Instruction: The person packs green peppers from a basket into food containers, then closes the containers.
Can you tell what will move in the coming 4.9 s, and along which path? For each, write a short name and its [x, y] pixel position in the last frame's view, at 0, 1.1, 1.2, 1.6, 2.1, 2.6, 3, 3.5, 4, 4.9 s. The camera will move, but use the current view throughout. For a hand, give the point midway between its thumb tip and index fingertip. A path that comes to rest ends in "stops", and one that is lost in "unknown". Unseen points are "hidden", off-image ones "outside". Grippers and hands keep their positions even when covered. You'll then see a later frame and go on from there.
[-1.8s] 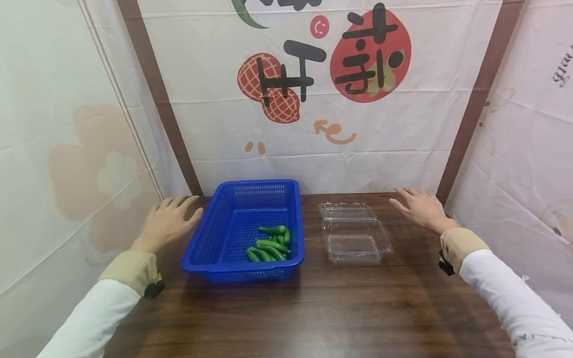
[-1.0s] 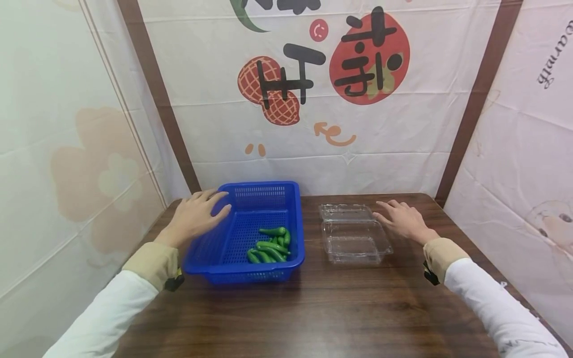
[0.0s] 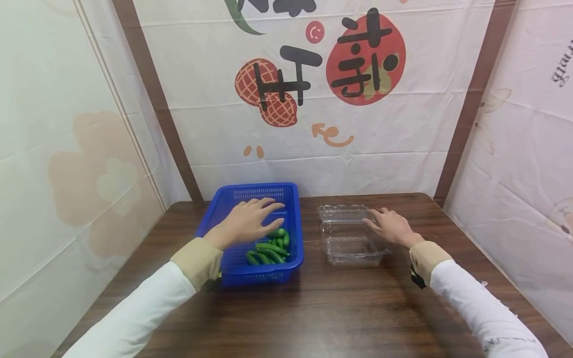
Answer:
clear plastic clamshell container: [352, 236] [352, 236] [352, 236] [351, 235] [350, 235] [350, 227] stops
left hand: [271, 214] [314, 251] [314, 252] [310, 255] stops

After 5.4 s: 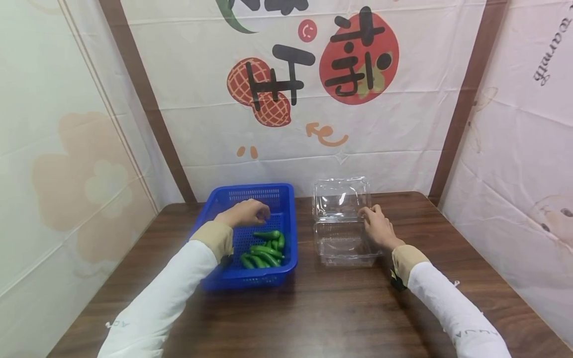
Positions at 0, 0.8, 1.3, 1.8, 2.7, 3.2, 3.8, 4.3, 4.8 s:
green pepper: [267, 235] [268, 233] [268, 232] [267, 222] [277, 194] [295, 201] [327, 210] [336, 222] [343, 231]
left hand: [256, 222] [267, 232] [266, 232] [266, 214] [267, 197] [277, 202] [306, 211] [319, 220] [331, 230]

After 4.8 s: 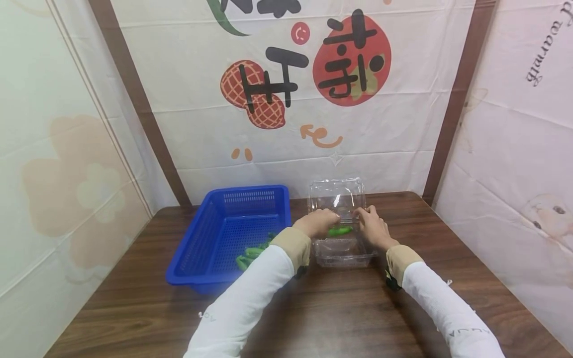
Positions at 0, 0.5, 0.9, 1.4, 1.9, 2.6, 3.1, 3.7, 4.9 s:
green pepper: [338, 232] [345, 247] stops
left hand: [327, 232] [327, 243] [329, 248] [327, 240] [322, 214] [276, 193] [256, 218] [246, 242] [245, 252]

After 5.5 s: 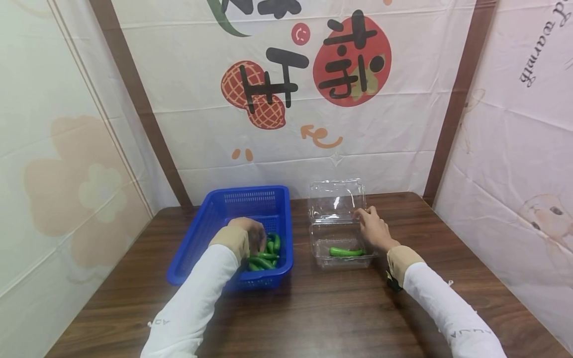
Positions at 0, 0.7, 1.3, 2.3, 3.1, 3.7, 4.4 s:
green pepper: [264, 256] [266, 242] [270, 225] [299, 207] [340, 222] [350, 235] [349, 249]
left hand: [245, 254] [244, 242] [252, 224] [281, 206] [321, 223] [330, 237] [328, 245]

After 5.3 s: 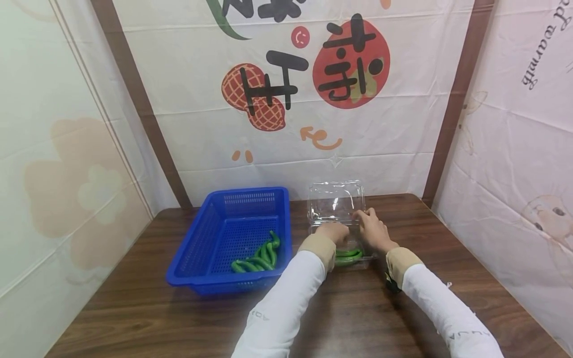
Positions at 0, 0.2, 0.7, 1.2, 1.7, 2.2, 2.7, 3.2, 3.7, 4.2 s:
left hand: [331, 244] [333, 239] [324, 221] [299, 211] [281, 212] [259, 225] [242, 254] [237, 272] [243, 272] [247, 259]

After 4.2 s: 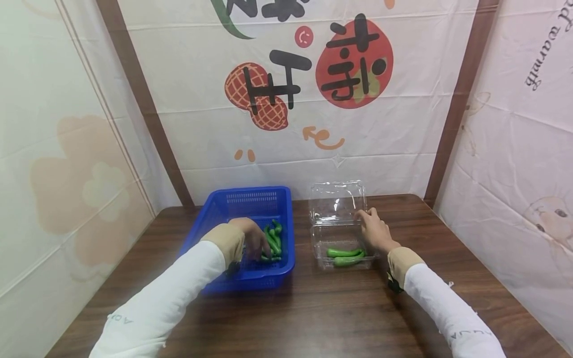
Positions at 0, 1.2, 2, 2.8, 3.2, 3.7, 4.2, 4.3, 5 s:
green pepper: hidden [267, 234] [271, 237] [271, 236] [272, 235] [274, 230] [279, 219] [282, 217] [317, 208]
left hand: [249, 258] [261, 220] [263, 232] [260, 240] [262, 237] [259, 227] [263, 217] [266, 215] [302, 211]

